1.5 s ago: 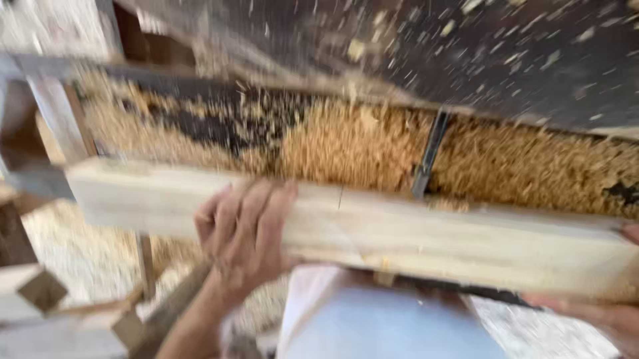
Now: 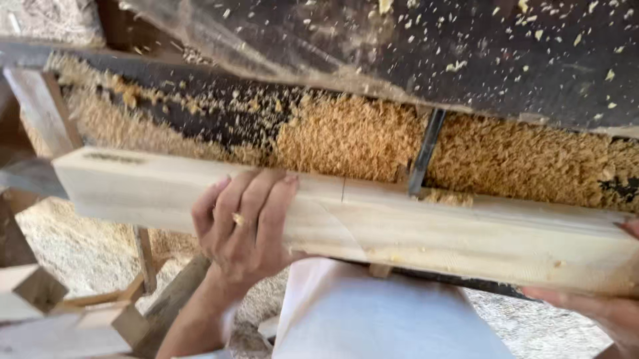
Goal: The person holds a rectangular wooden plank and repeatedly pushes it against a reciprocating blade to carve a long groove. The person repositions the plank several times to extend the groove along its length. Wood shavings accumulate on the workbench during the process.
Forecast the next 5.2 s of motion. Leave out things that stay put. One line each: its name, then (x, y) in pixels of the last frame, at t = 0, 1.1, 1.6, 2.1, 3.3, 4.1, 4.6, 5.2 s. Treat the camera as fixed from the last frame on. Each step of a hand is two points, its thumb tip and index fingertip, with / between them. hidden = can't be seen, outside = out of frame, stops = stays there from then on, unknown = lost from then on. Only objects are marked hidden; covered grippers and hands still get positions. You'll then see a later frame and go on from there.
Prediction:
pale rectangular wooden plank: (374, 229) (371, 205) (377, 226) (376, 224) (377, 224) (372, 206) (379, 228) (377, 216)
left hand: (335, 238)/(293, 179) (326, 213)/(286, 155) (325, 238)/(294, 181) (328, 228)/(293, 171) (331, 224)/(305, 174) (341, 220)/(303, 161) (315, 189)/(311, 174) (306, 185)/(308, 160)
right hand: (516, 295)/(547, 249) (508, 287)/(551, 235) (508, 300)/(551, 243) (506, 301)/(550, 240) (491, 294)/(520, 227) (486, 266)/(567, 212) (505, 307)/(503, 249) (515, 287)/(497, 251)

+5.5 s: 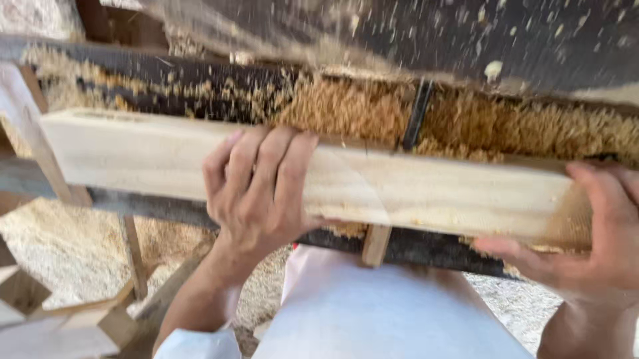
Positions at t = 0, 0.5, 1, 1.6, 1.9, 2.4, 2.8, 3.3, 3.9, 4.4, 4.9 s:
pale rectangular wooden plank: (374, 189) (378, 220) (381, 217) (378, 215) (385, 222) (385, 220) (388, 196) (385, 221) (389, 221) (391, 215) (393, 216)
left hand: (352, 209)/(304, 145) (312, 185)/(312, 171) (312, 176)/(312, 160) (339, 210)/(319, 156) (323, 190)/(321, 165) (327, 183)/(321, 162) (344, 188)/(321, 139) (353, 250)/(299, 175) (334, 235)/(289, 173) (340, 228)/(293, 167) (336, 223)/(294, 160)
right hand: (490, 247)/(565, 183) (511, 283)/(495, 247) (497, 285)/(556, 214) (494, 266)/(554, 204) (509, 287)/(509, 242) (524, 259)/(551, 209) (504, 266)/(529, 207) (473, 278)/(506, 215) (492, 288)/(500, 227) (495, 279)/(526, 210) (500, 281)/(508, 220)

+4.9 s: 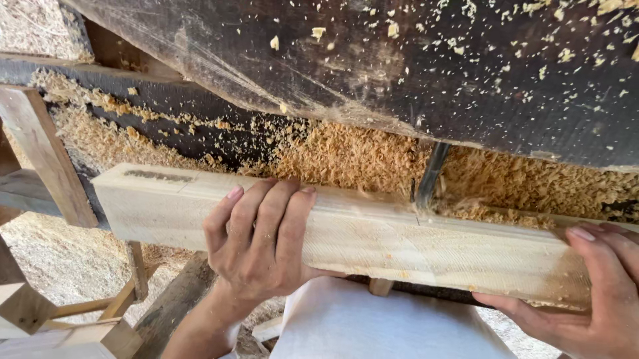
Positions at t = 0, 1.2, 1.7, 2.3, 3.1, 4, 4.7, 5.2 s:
pale rectangular wooden plank: (404, 245) (393, 233) (392, 230) (388, 227) (393, 229) (373, 219) (360, 218) (357, 227)
left hand: (351, 260)/(307, 191) (345, 262)/(296, 183) (342, 254)/(294, 184) (347, 254)/(293, 183) (349, 252)/(302, 177) (322, 242)/(269, 182) (312, 239)/(261, 171) (294, 230)/(244, 174)
right hand: (510, 309)/(520, 250) (482, 274)/(559, 225) (489, 286)/(492, 248) (473, 276)/(563, 226) (486, 276)/(563, 226) (450, 280)/(535, 226) (442, 271)/(507, 229) (424, 271)/(504, 217)

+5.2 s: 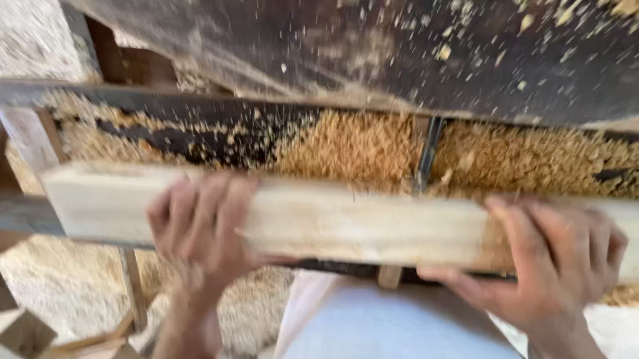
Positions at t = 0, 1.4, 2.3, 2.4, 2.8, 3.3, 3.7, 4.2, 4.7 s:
pale rectangular wooden plank: (364, 224) (345, 231) (343, 218) (350, 217) (384, 218) (347, 222) (331, 232) (342, 214) (388, 219)
left hand: (304, 233)/(251, 182) (283, 237)/(225, 186) (276, 237)/(219, 180) (289, 238)/(228, 179) (354, 245)/(300, 169) (314, 246)/(268, 178) (304, 255)/(255, 189) (303, 229)/(262, 165) (378, 237)/(332, 162)
right hand: (434, 264)/(504, 202) (402, 271)/(467, 211) (402, 269)/(467, 205) (414, 265)/(480, 203) (512, 269)/(555, 213) (484, 278)/(557, 219) (451, 279)/(525, 217) (476, 267)/(555, 205) (508, 281)/(558, 225)

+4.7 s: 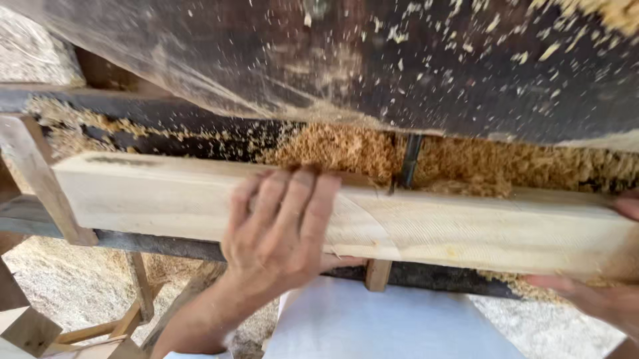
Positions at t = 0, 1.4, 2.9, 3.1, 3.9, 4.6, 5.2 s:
pale rectangular wooden plank: (379, 222) (371, 225) (386, 189) (350, 186) (447, 123) (464, 195) (550, 132)
left hand: (363, 247)/(318, 170) (326, 211)/(308, 165) (349, 235)/(309, 141) (310, 223)/(265, 131) (229, 223)/(157, 170) (250, 263)/(193, 228) (208, 267)/(151, 226)
right hand: (502, 282)/(555, 227) (511, 298)/(526, 247) (428, 169)/(507, 103) unknown

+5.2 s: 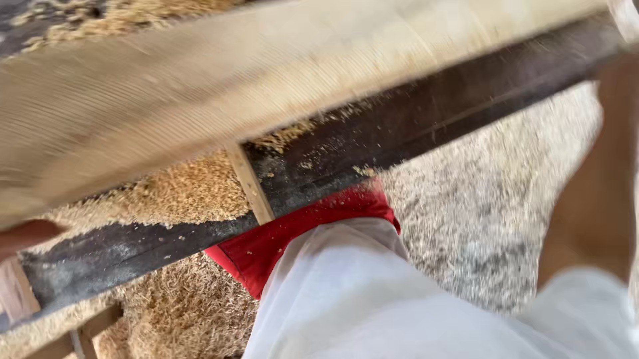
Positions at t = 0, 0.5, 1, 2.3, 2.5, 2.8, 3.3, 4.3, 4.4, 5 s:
pale rectangular wooden plank: (270, 75) (218, 199) (240, 195) (253, 223) (250, 224) (254, 224) (254, 216) (224, 195) (230, 194) (251, 213)
left hand: (108, 241)/(59, 216) (154, 239)/(99, 231) (233, 234)/(175, 200) (149, 206)/(142, 201) (149, 212)/(131, 202) (164, 221)/(138, 213) (166, 206)/(139, 206) (184, 209)/(146, 205) (183, 213)/(150, 211) (168, 218)/(152, 220)
right hand: (563, 54)/(578, 49) (386, 146)/(375, 81) (381, 157)/(389, 109) (433, 177)/(431, 136) (435, 175)/(433, 135) (435, 173)/(434, 132) (433, 166)/(431, 129) (337, 159)/(337, 123) (336, 163)/(338, 123) (398, 201)/(389, 144)

